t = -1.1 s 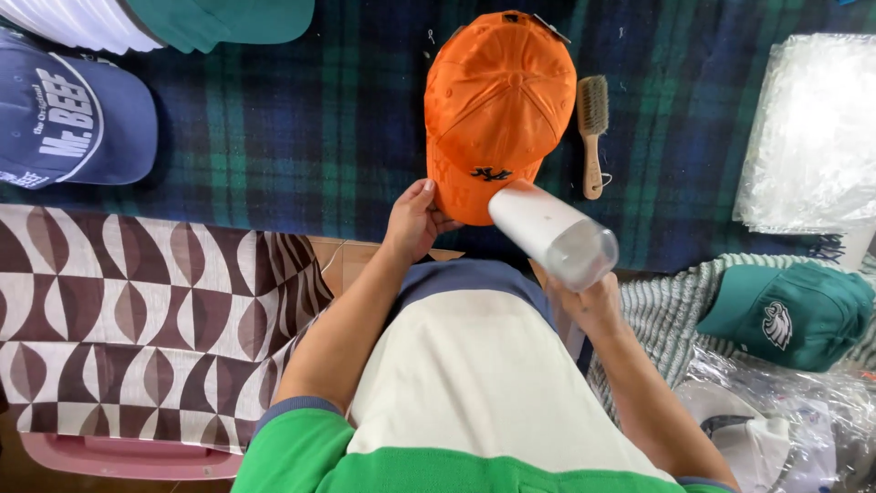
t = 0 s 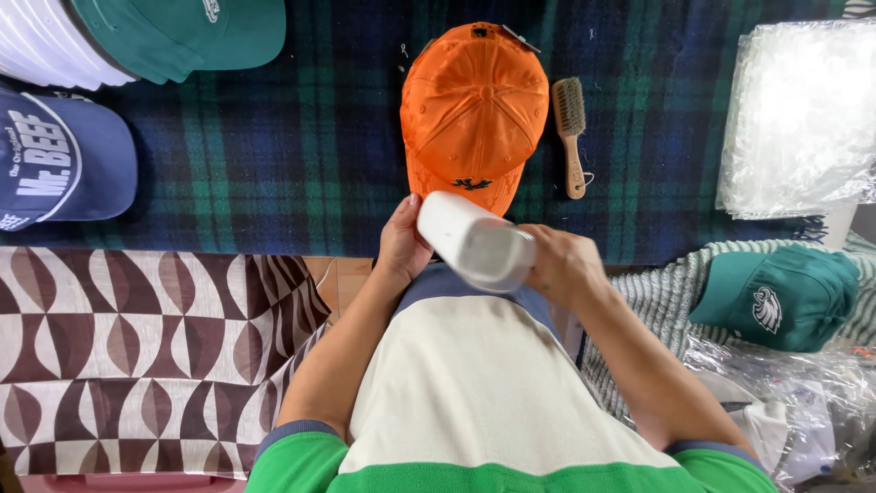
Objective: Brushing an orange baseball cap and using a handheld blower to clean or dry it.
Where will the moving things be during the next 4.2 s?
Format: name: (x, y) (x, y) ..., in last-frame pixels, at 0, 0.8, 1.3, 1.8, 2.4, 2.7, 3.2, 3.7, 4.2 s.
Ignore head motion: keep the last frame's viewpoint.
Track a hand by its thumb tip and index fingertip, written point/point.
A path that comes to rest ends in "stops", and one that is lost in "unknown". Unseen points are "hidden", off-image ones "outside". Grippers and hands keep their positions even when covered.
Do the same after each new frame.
white handheld steamer blower: (475, 242) (546, 229) (385, 203) (475, 237) (608, 197) (561, 222) (586, 135) (641, 66) (622, 142)
left hand: (412, 197)/(423, 197) (413, 196)/(424, 195) (383, 204)/(413, 213) (392, 198)/(412, 207) (403, 183)/(391, 174) (486, 43)/(493, 15) (479, 31)/(490, 11) (474, 26)/(480, 17) (574, 231)/(562, 165)
right hand: (517, 270)/(516, 230) (570, 254)/(589, 244) (425, 236)/(450, 213) (513, 268)/(527, 234) (585, 230)/(588, 219) (536, 248)/(538, 241) (573, 191)/(601, 165) (625, 116)/(631, 135) (557, 193)/(564, 193)

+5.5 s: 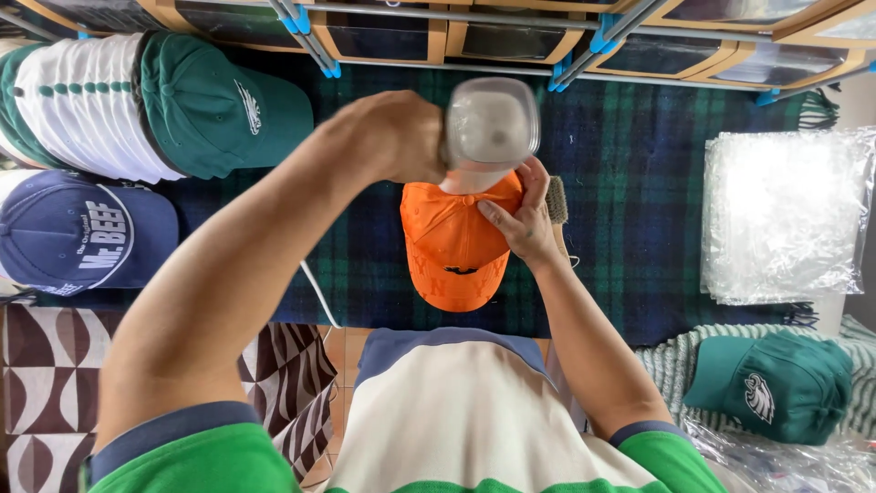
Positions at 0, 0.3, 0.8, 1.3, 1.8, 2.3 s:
white handheld steamer blower: (487, 134) (533, 134) (463, 132) (351, 152) (307, 231) (304, 227)
left hand: (445, 180)/(440, 161) (481, 173)/(475, 154) (426, 185)/(397, 158) (352, 194)/(351, 182) (330, 256)/(322, 266) (309, 263)/(296, 252)
right hand: (483, 203)/(519, 157) (486, 202)/(529, 158) (479, 203)/(529, 146) (486, 198)/(524, 149) (514, 190)/(519, 168) (525, 209)/(529, 185)

